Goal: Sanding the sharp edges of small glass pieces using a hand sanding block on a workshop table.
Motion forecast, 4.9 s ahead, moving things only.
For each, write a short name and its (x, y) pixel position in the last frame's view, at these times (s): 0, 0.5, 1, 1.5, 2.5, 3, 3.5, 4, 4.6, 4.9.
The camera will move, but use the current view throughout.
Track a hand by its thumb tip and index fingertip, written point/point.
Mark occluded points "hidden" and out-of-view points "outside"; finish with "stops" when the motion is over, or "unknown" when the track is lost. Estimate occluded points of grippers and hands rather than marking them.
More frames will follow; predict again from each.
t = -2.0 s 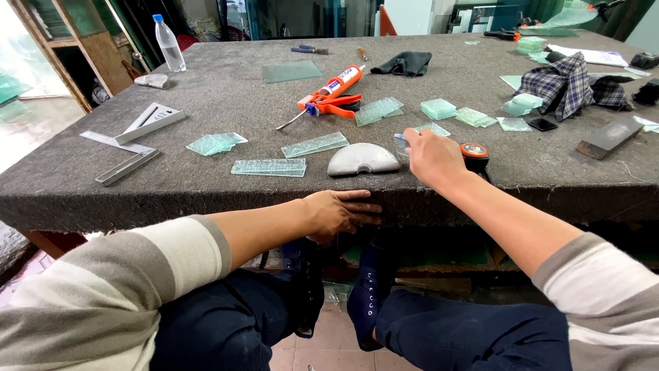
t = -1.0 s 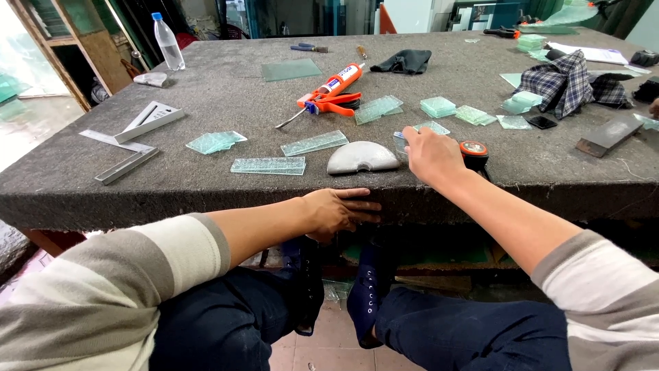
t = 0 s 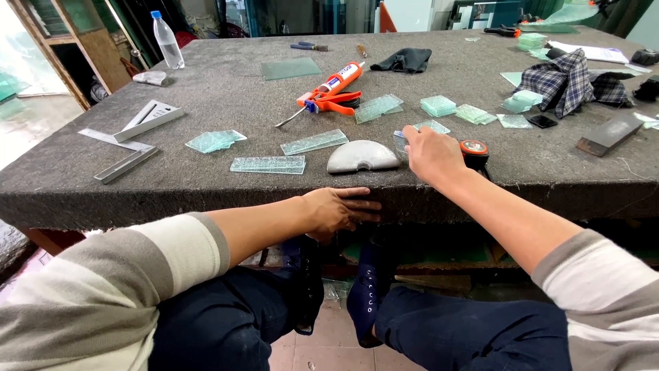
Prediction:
small clear glass square: (403, 144) (402, 145) (403, 145) (403, 145) (403, 145) (403, 145) (392, 129) (372, 157) (385, 137) (370, 141)
right hand: (410, 148)/(411, 140) (409, 147)/(411, 141) (410, 147)/(410, 139) (409, 148)/(410, 139) (410, 147)/(410, 140) (410, 148)/(411, 140) (394, 128)/(397, 126) (368, 150)/(366, 145) (385, 135)/(384, 130) (376, 143)/(373, 137)

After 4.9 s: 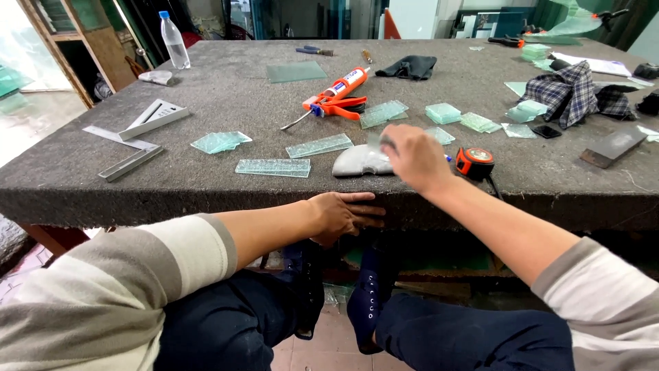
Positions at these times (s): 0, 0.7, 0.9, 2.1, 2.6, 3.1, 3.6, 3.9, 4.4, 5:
small clear glass square: (379, 145) (373, 160) (378, 156) (404, 150) (404, 149) (403, 149) (404, 148) (400, 140) (385, 149) (370, 155)
right hand: (385, 148)/(382, 142) (373, 166)/(375, 160) (380, 159)/(381, 157) (410, 157)/(410, 148) (410, 157)/(410, 149) (410, 158)/(411, 149) (411, 156)/(412, 149) (409, 144)/(406, 137) (390, 147)/(392, 152) (376, 151)/(378, 157)

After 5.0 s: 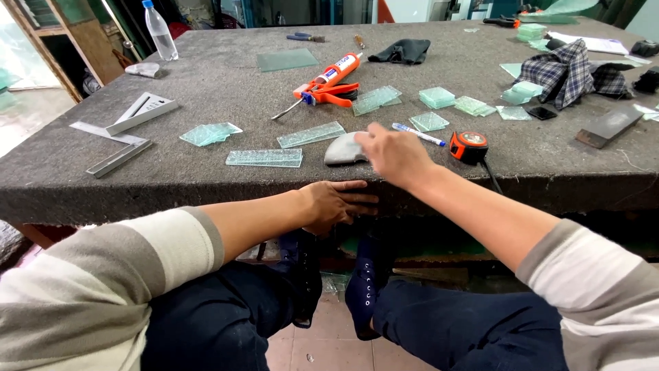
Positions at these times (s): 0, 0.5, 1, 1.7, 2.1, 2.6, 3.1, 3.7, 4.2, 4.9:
small clear glass square: (360, 145) (376, 146) (383, 140) (380, 137) (378, 135) (388, 121) (373, 134) (382, 125) (398, 126) (405, 136)
right hand: (365, 141)/(368, 147) (376, 140)/(378, 132) (382, 137)/(383, 129) (378, 140)/(378, 119) (377, 139)/(378, 121) (391, 122)/(394, 117) (376, 141)/(381, 135) (382, 134)/(387, 130) (399, 126)/(403, 123) (408, 136)/(410, 134)

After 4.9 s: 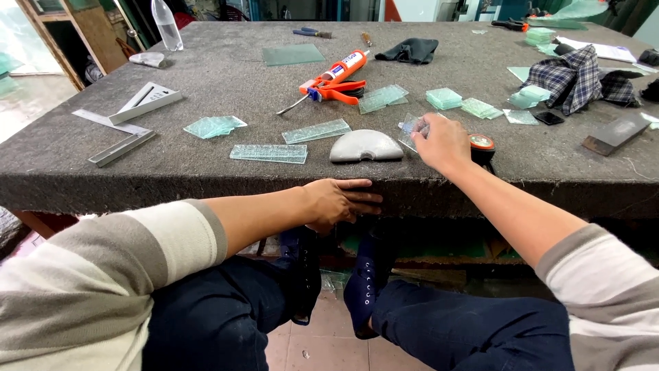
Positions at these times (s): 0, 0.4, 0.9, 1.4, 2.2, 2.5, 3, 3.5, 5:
small clear glass square: (413, 135) (413, 135) (414, 133) (373, 138) (227, 115) (234, 124) (246, 126) stops
small clear glass square: (440, 120) (440, 120) (440, 120) (440, 120) (440, 120) (427, 116) (433, 116) (488, 77) hidden
left hand: (332, 222)/(352, 219) (333, 221)/(352, 220) (339, 225)/(356, 225) (374, 163)/(379, 134) (235, 126)/(228, 102) (221, 127)/(215, 117) (363, 158)/(369, 158) (361, 225)/(371, 223) (374, 213)/(383, 216)
right hand: (415, 135)/(417, 133) (414, 136)/(417, 134) (415, 135)/(419, 133) (368, 130)/(372, 137) (436, 116)/(435, 114) (427, 120)/(439, 117) (427, 126)/(439, 123) (484, 58)/(467, 69) unknown

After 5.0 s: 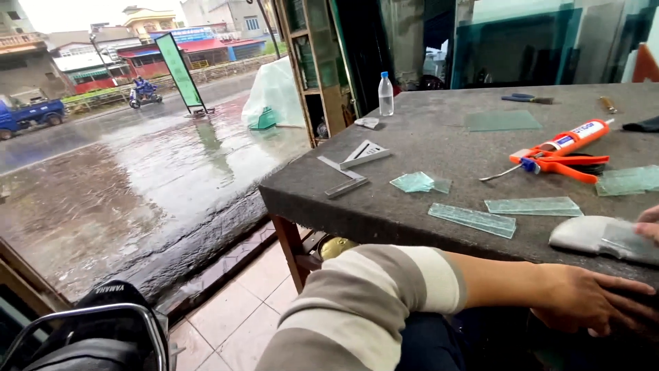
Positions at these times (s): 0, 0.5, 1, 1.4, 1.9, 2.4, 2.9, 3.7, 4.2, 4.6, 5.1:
small clear glass square: hidden hidden hidden (604, 230) (633, 229) outside outside outside outside (651, 220) hidden
left hand: (591, 325)/(608, 335) (578, 322)/(593, 329) (588, 322)/(589, 329) (560, 319)/(576, 326) (568, 334)/(584, 337) (564, 333)/(579, 336) (565, 335)/(573, 335) (565, 332)/(602, 347) (563, 332)/(596, 347) (602, 323)/outside (564, 320)/(606, 331)

